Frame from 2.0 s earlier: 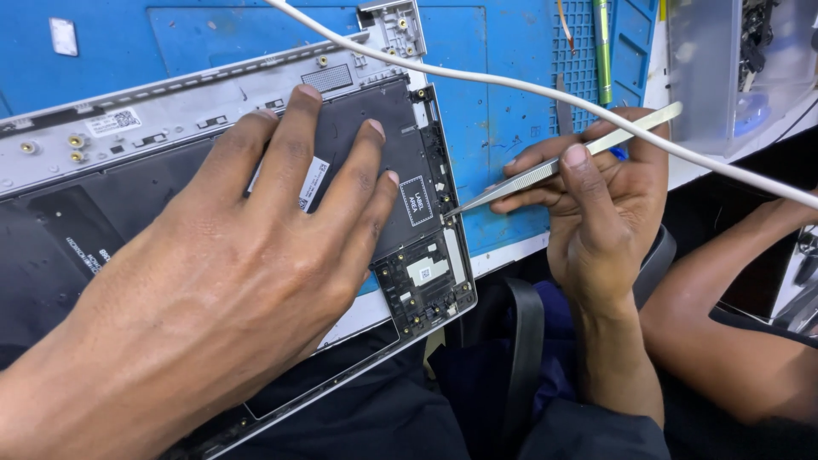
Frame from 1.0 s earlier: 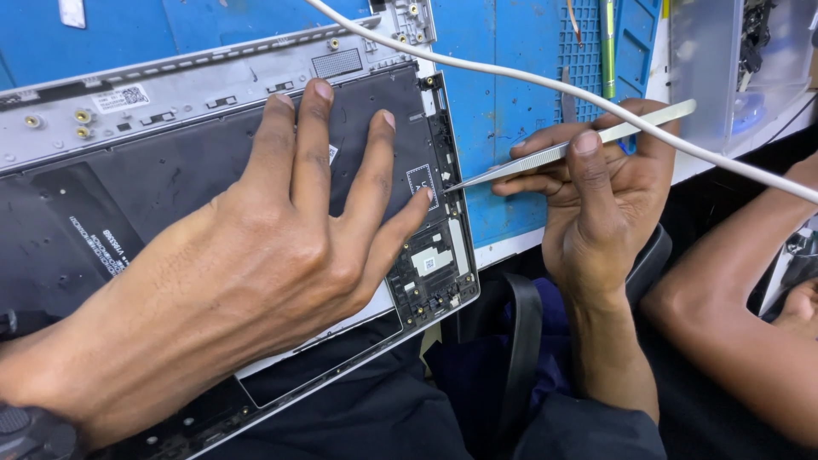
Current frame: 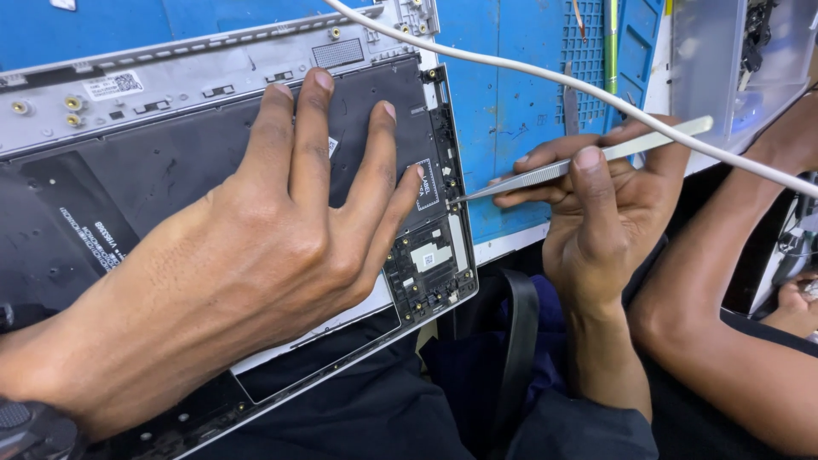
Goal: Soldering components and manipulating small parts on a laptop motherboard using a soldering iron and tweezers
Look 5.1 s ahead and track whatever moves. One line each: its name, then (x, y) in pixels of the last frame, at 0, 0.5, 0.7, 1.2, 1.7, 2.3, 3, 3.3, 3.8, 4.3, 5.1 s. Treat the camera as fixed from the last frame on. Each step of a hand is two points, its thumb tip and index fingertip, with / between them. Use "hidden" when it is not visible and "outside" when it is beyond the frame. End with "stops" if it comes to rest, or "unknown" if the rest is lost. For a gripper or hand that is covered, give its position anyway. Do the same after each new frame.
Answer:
silver metal tweezers: (583, 161) (562, 195) (556, 185) (556, 179) (579, 195) (563, 177) (560, 176) (561, 171) (584, 183) (584, 204) (527, 237)
left hand: (336, 245)/(426, 168) (332, 240)/(421, 170) (330, 242)/(422, 169) (361, 215)/(396, 135) (371, 249)/(418, 167) (354, 225)/(430, 162) (358, 235)/(435, 169) (370, 229)/(440, 169) (360, 230)/(431, 164) (363, 240)/(429, 163) (359, 246)/(424, 166)
right hand: (588, 151)/(613, 130) (554, 183)/(581, 182) (550, 174)/(569, 172) (557, 161)/(573, 159) (581, 194)/(582, 180) (555, 163)/(521, 177) (554, 155)/(519, 177) (554, 150)/(519, 175) (584, 165)/(545, 171) (531, 211)/(532, 181) (500, 339)/(501, 254)

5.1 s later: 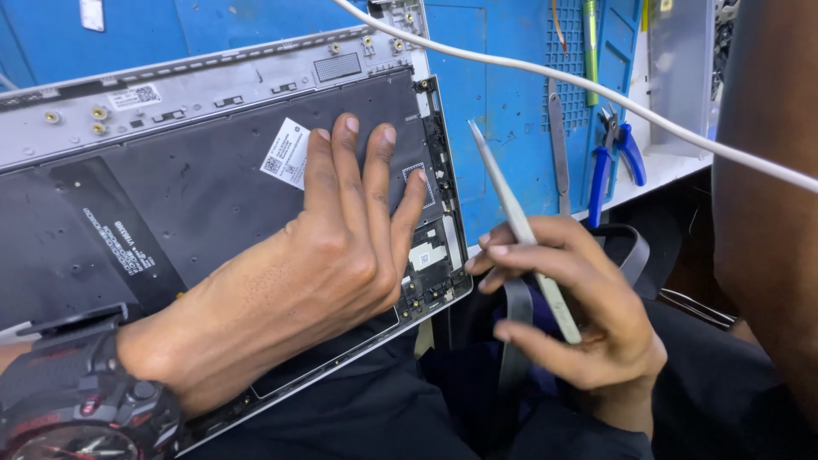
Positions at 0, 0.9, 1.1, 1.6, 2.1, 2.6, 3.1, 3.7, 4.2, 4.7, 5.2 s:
silver metal tweezers: (523, 233) (521, 282) (507, 278) (503, 265) (498, 263) (494, 268) (493, 261) (495, 268) (492, 256) (481, 253) (473, 261)
left hand: (368, 244)/(428, 169) (378, 243)/(434, 172) (374, 243)/(434, 173) (380, 249)/(438, 168) (386, 249)/(437, 168) (384, 257)/(437, 173) (390, 262)/(441, 175) (388, 254)/(440, 175) (395, 245)/(440, 172) (406, 222)/(429, 157) (380, 240)/(413, 177)
right hand: (500, 328)/(499, 249) (511, 281)/(509, 241) (496, 281)/(493, 238) (496, 265)/(488, 218) (490, 264)/(483, 215) (479, 257)/(479, 219) (486, 258)/(477, 216) (486, 265)/(483, 221) (490, 254)/(478, 215) (476, 256)/(470, 212) (472, 257)/(463, 221)

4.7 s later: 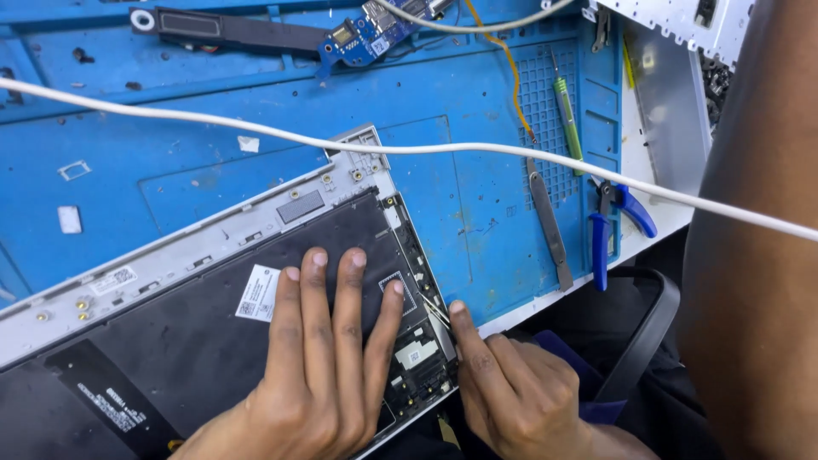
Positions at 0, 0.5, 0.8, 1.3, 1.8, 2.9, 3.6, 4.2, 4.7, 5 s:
silver metal tweezers: (473, 348) (468, 348) (467, 351) (469, 352) (466, 344) (552, 342) (554, 291) (548, 291) stops
left hand: (385, 343)/(404, 275) (371, 342)/(398, 280) (376, 337)/(398, 280) (373, 331)/(394, 277) (373, 331)/(393, 276) (361, 324)/(397, 279) (383, 323)/(404, 267) (376, 318)/(401, 262) stops
right hand: (469, 347)/(458, 308) (469, 341)/(456, 308) (465, 338)/(453, 309) (467, 339)/(454, 310) (467, 338)/(450, 308) (567, 351)/(545, 339) (549, 300)/(503, 276) (526, 289)/(494, 275) (520, 292)/(490, 276) (520, 294)/(490, 277)

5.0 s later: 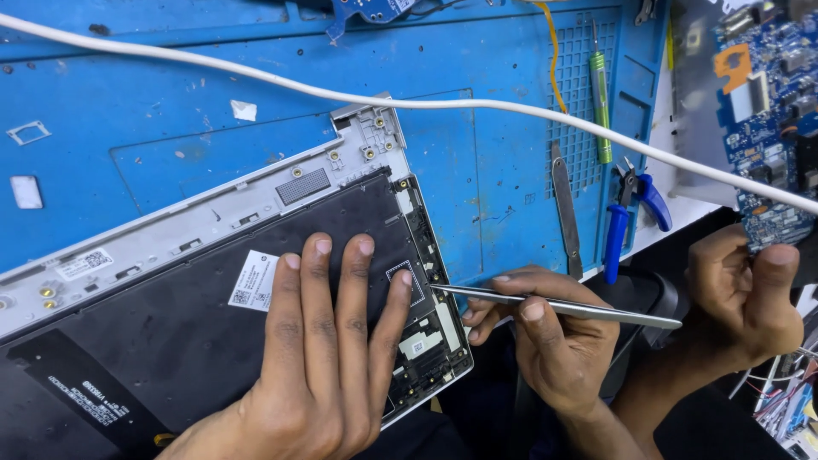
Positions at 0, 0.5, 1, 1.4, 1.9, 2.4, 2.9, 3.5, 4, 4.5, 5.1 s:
silver metal tweezers: (556, 305) (552, 308) (551, 310) (550, 311) (556, 300) (565, 291) (534, 350) (493, 353) (511, 422) (484, 375) (457, 380)
left hand: (378, 321)/(409, 262) (377, 320)/(408, 261) (378, 317)/(411, 263) (376, 316)/(411, 262) (383, 334)/(414, 264) (356, 352)/(415, 279) (362, 364)/(411, 291) (378, 398)/(422, 326) (381, 441)/(432, 369) (353, 371)/(402, 315) (356, 375)/(392, 322)
right hand: (530, 302)/(498, 280) (524, 305)/(496, 281) (527, 306)/(502, 287) (524, 308)/(498, 286) (535, 299)/(502, 280) (545, 301)/(501, 281) (517, 343)/(503, 346) (480, 344)/(471, 335) (481, 386)/(479, 336) (480, 351)/(449, 321) (465, 347)/(420, 313)

